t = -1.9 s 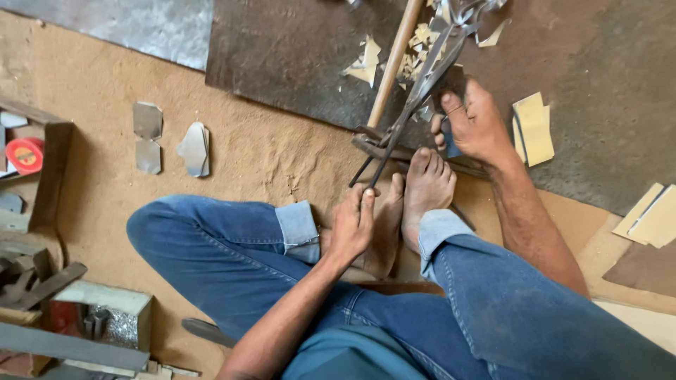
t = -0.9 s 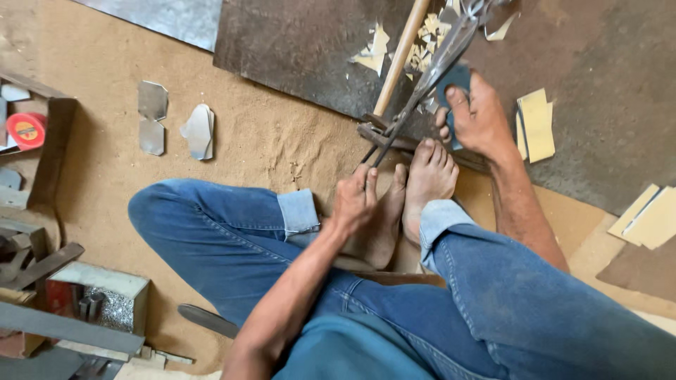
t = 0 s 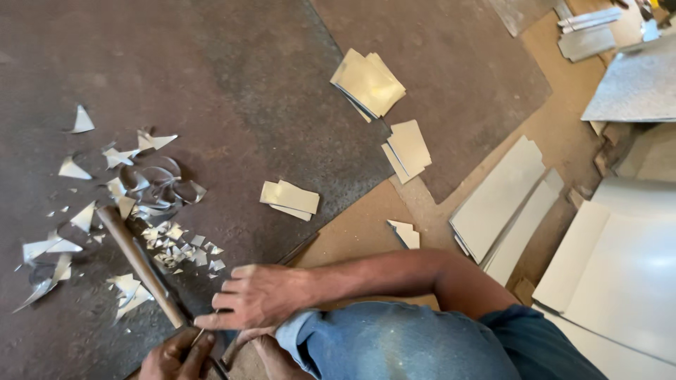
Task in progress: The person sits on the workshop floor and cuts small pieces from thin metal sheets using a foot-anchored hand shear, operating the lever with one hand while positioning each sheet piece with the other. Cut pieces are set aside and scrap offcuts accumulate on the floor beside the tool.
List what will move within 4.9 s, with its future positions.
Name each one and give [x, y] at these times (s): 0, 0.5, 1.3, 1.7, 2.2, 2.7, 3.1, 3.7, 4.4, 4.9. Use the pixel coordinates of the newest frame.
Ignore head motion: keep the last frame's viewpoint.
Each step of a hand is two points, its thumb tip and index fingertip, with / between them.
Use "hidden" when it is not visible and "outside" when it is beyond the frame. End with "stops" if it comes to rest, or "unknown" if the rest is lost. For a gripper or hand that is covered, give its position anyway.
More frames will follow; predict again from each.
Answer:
long-handled metal shears: [177, 308] [177, 308] [183, 292] [192, 287] [193, 284] [182, 284] [174, 280] [193, 279] [198, 280] [196, 273]
small clipped-corner metal pieces: [209, 329] [189, 311] [193, 256] [191, 256] [192, 255] [213, 266] [212, 309] [185, 244] [183, 262] [192, 257]
left hand: [208, 338]/[206, 351] [196, 341]/[173, 331] [232, 354]/[246, 352] [233, 347]/[243, 355] [232, 350]/[245, 353] [215, 348]/[191, 341] [213, 295]/[211, 287] [237, 348]/[240, 347] [236, 345]/[249, 356] [228, 339]/[238, 345]
right hand: [242, 351]/[196, 320] [224, 311]/[206, 288] [206, 263]/[205, 226] [209, 258]/[204, 225] [213, 256]/[203, 224] [240, 245]/[229, 274] [240, 290]/[226, 298] [189, 236]/[191, 230] [188, 260]/[198, 252] [202, 250]/[199, 247]

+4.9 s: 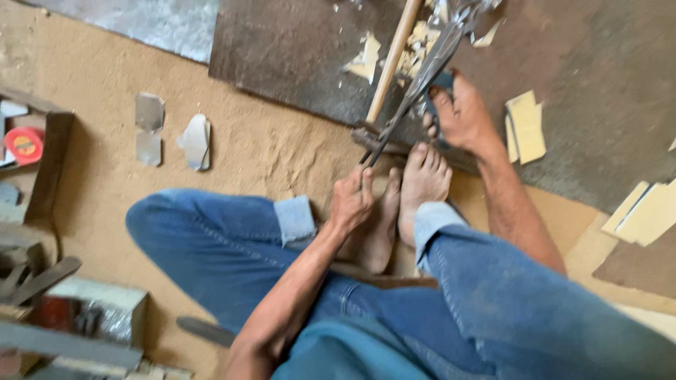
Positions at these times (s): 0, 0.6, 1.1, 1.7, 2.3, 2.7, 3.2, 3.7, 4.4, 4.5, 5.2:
small clipped-corner metal pieces: [440, 89] [433, 121] [136, 147] [143, 139] [157, 150] stops
rectangular sheet metal strip: hidden hidden hidden hidden [519, 119] [511, 118] [525, 130] [440, 131] [441, 137] [442, 132] [466, 164]
rectangular sheet metal strip: hidden hidden hidden hidden hidden hidden hidden [512, 138] [470, 141] [465, 140] [466, 164]
left hand: [370, 169]/[367, 178] [420, 167]/[413, 141] [161, 150]/[143, 136] [161, 148]/[145, 135] [129, 153]/[102, 142] [141, 154]/[119, 147] [350, 182]/[347, 164] [436, 160]/[437, 156] [444, 171]/[440, 165] [445, 170]/[445, 158] [439, 184]/[445, 176]
right hand: [435, 90]/[432, 85] [434, 113]/[428, 110] [427, 143]/[430, 137] [427, 147]/[429, 142] [516, 133]/[542, 116] [500, 143]/[536, 116] [497, 153]/[530, 132] [496, 145]/[527, 133] [474, 169]/[471, 169] [461, 173]/[459, 176] [511, 140]/[489, 106]

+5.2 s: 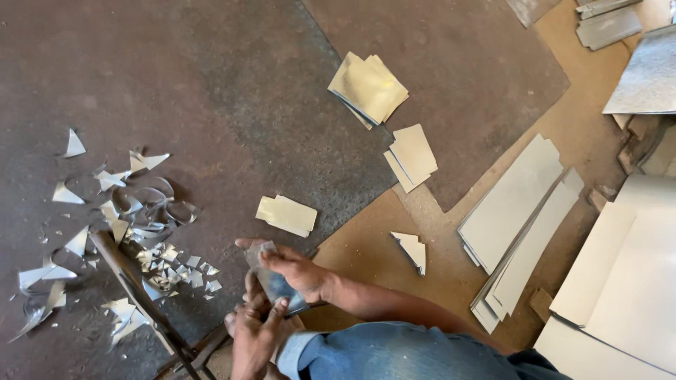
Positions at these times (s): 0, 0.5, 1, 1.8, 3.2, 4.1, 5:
long-handled metal shears: [158, 319] [158, 319] [158, 319] [158, 319] [158, 319] [197, 303] [195, 316]
rectangular sheet metal strip: [275, 280] [275, 262] [269, 270] [262, 287] [228, 299] [145, 262] [162, 276]
rectangular sheet metal strip: [275, 280] [275, 262] [269, 270] [262, 287] [228, 299] [145, 262] [162, 276]
left hand: [283, 305]/[283, 292] [281, 304]/[264, 286] [284, 304]/[254, 289] [277, 309]/[248, 293] [201, 351]/[184, 312] [246, 376]/[233, 368] [238, 374]/[217, 365]
right hand: [262, 253]/[238, 241] [274, 224]/[263, 225] [268, 249]/[257, 243] [260, 275]/[246, 269] [240, 294]/[226, 283] [164, 249]/[146, 243] [180, 252]/[166, 255]

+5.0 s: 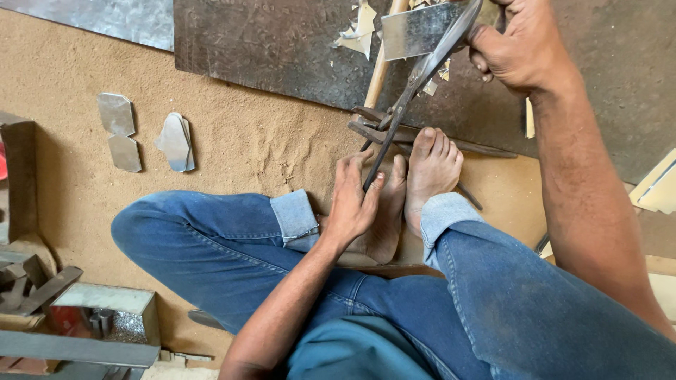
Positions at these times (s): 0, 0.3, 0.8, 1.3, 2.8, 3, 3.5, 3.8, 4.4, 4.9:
long-handled metal shears: [406, 99] [405, 98] [404, 101] [408, 94] [409, 93] [407, 92] [437, 57] stops
rectangular sheet metal strip: [428, 30] [424, 31] [425, 33] [429, 29] [439, 21] [439, 23] outside [515, 24] [486, 47] [528, 50]
rectangular sheet metal strip: [428, 30] [424, 31] [425, 33] [429, 29] [439, 21] [439, 23] outside [515, 24] [486, 47] [528, 50]
left hand: [380, 177]/[369, 151] [374, 176]/[355, 137] [373, 172]/[362, 138] [371, 163]/[366, 136] [376, 178]/[361, 136] [374, 173]/[361, 133] [433, 95]/[433, 46] [491, 51]/[499, 9] [472, 72]/[467, 53] [497, 74]/[500, 60]
right hand: [469, 24]/[459, 13] [470, 26]/[471, 42] [468, 29]/[458, 31] [479, 23]/[467, 15] [451, 55]/[467, 38] [450, 51]/[465, 34] outside [519, 68]/[548, 35] [485, 101]/[516, 79] [536, 91]/[549, 68]

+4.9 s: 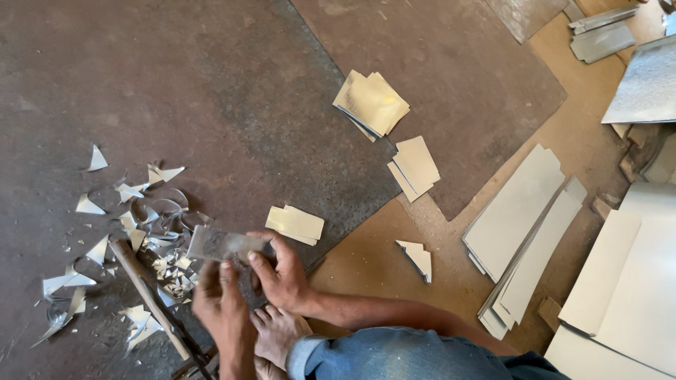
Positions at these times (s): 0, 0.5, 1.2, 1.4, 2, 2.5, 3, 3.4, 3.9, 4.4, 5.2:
long-handled metal shears: [169, 317] [169, 317] [169, 317] [169, 317] [169, 317] [198, 312] [199, 322] [204, 319] [182, 335] [176, 345] [181, 338]
rectangular sheet metal strip: [227, 246] [274, 290] [252, 292] [238, 305] [205, 315] [159, 272] [166, 289] [158, 296] [167, 284] [181, 269] [176, 273]
rectangular sheet metal strip: [227, 246] [274, 290] [252, 292] [238, 305] [205, 315] [159, 272] [166, 289] [158, 296] [167, 284] [181, 269] [176, 273]
left hand: [228, 268]/[226, 258] [268, 297]/[274, 295] [247, 329]/[225, 309] [215, 338]/[204, 312] [198, 361]/[159, 334] outside/[242, 374] [252, 375]/[218, 366] [253, 373]/[236, 360] [245, 374]/[213, 364] [254, 375]/[218, 368] [262, 372]/[225, 358]
right hand: [252, 256]/[249, 239] [269, 248]/[245, 239] [257, 282]/[231, 256] [249, 299]/[235, 291] [220, 296]/[207, 288] [176, 257]/[162, 252] [184, 268]/[171, 268] [179, 270]/[161, 274] [180, 262]/[169, 261] [197, 270]/[195, 254] [198, 279]/[198, 264]

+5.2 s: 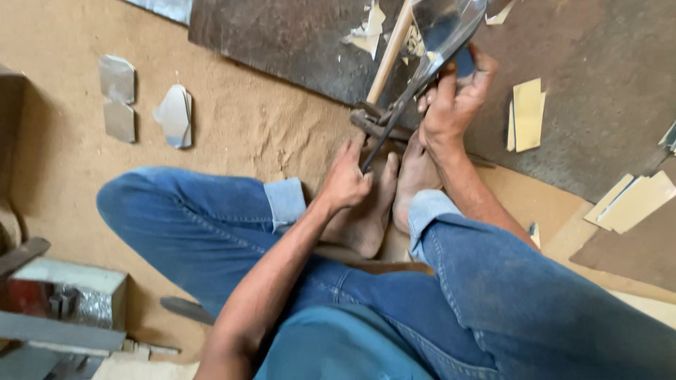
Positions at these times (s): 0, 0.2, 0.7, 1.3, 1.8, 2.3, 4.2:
long-handled metal shears: [410, 93] [413, 87] [563, 93] stops
rectangular sheet metal strip: [446, 30] [444, 31] outside [403, 45] [397, 181] [432, 74] hidden
rectangular sheet metal strip: [446, 30] [444, 31] outside [403, 45] [397, 181] [432, 74] hidden
left hand: [369, 173]/[359, 132] [365, 174]/[358, 136] [365, 130]/[350, 96] [415, 72]/[404, 44] [393, 146]/[390, 116] [347, 76]/[361, 21] [359, 132]/[362, 89]
right hand: [451, 60]/[466, 47] [449, 57]/[469, 35] outside [406, 93]/[414, 78] [385, 188]/[395, 170] [463, 103]/[462, 75] [440, 109]/[433, 89]

